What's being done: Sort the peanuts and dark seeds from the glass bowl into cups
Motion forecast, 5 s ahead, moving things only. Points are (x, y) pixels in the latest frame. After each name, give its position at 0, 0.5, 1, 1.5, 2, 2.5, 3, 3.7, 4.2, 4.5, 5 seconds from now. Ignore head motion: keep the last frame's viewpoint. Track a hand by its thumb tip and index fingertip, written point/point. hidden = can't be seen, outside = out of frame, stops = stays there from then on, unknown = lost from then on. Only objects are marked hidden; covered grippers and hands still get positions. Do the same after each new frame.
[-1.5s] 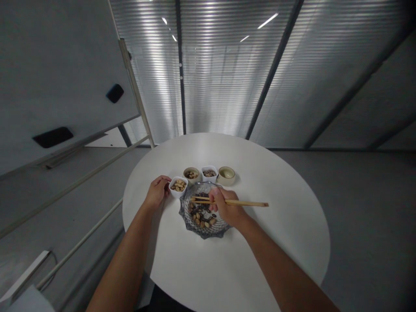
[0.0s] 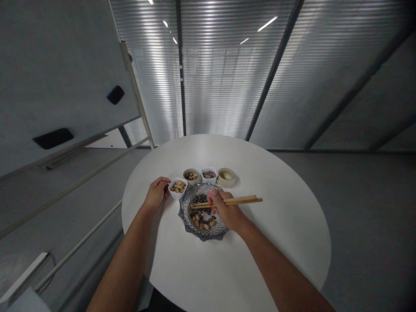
pair of wooden chopsticks: (227, 202) (227, 203) (229, 208) (224, 200) (236, 201) (231, 202) (226, 203) (226, 204) (227, 205) (226, 202) (233, 201)
right hand: (211, 190)/(211, 206) (208, 192)/(210, 207) (208, 194)/(210, 209) (210, 184)/(207, 194) (217, 185)/(217, 195) (210, 194)/(215, 206) (207, 193)/(209, 208) (206, 195)/(210, 210) (206, 196)/(211, 210) (210, 191)/(208, 205) (214, 193)/(216, 205)

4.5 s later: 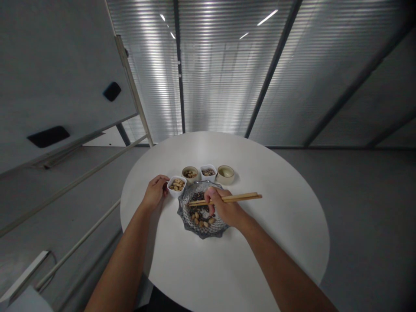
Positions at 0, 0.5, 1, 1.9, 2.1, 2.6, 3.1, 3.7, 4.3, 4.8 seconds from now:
pair of wooden chopsticks: (226, 199) (233, 198) (227, 200) (233, 205) (228, 200) (241, 192) (234, 193) (230, 196) (230, 195) (242, 192)
right hand: (209, 188)/(207, 203) (213, 190)/(215, 203) (208, 192)/(211, 206) (218, 188)/(212, 200) (212, 184)/(209, 192) (226, 179)/(223, 194) (224, 178)/(222, 199) (216, 185)/(216, 204) (213, 184)/(215, 202) (236, 173)/(223, 187)

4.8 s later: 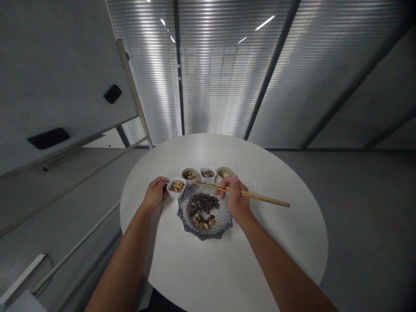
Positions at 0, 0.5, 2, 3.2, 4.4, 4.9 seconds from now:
pair of wooden chopsticks: (240, 193) (230, 190) (228, 201) (226, 199) (237, 197) (234, 199)
right hand: (234, 175)/(222, 189) (218, 175)/(213, 185) (210, 195)/(215, 209) (212, 187)/(213, 206) (222, 187)/(226, 208) (217, 193)/(221, 208)

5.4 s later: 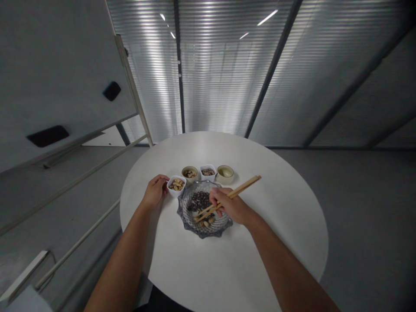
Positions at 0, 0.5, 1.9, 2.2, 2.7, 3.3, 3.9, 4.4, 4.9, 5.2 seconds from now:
pair of wooden chopsticks: (228, 197) (228, 198) (245, 190) (237, 196) (236, 197) (235, 197) (236, 190) (229, 189) (250, 190) (244, 193)
right hand: (212, 189)/(215, 206) (211, 189)/(215, 207) (227, 182)/(232, 199) (219, 194)/(227, 208) (216, 197)/(225, 209) (215, 196)/(225, 207) (224, 176)/(222, 195) (217, 174)/(213, 183) (230, 185)/(237, 200) (226, 194)/(235, 205)

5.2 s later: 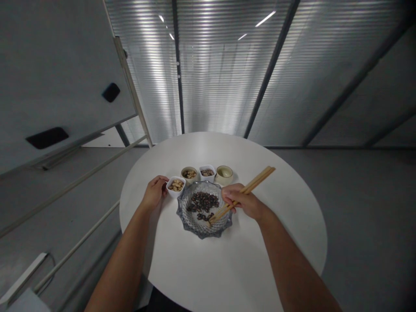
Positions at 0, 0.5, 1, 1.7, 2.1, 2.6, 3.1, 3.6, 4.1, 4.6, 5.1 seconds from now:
pair of wooden chopsticks: (242, 193) (244, 193) (244, 192) (237, 190) (239, 185) (234, 184) (240, 192) (231, 198) (231, 196) (230, 195) (226, 195)
right hand: (225, 194)/(233, 205) (224, 194)/(235, 204) (224, 191)/(234, 204) (224, 177)/(228, 196) (235, 169)/(225, 186) (219, 169)/(217, 183) (223, 195)/(233, 202) (213, 199)/(220, 206) (215, 193)/(221, 206) (212, 189)/(219, 204) (212, 186)/(216, 202)

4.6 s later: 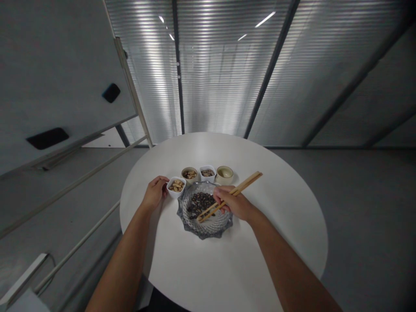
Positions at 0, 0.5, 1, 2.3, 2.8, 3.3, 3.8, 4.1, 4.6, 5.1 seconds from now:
pair of wooden chopsticks: (230, 195) (227, 195) (239, 183) (249, 187) (242, 186) (264, 181) (274, 180) (256, 175) (251, 174) (249, 176)
right hand: (212, 189)/(219, 204) (212, 187)/(216, 203) (236, 166)/(226, 184) (228, 179)/(233, 193) (230, 173)/(229, 192) (259, 162)/(246, 180) (266, 161)/(255, 175) (271, 164)/(250, 168) (262, 164)/(239, 167) (259, 164)/(236, 169)

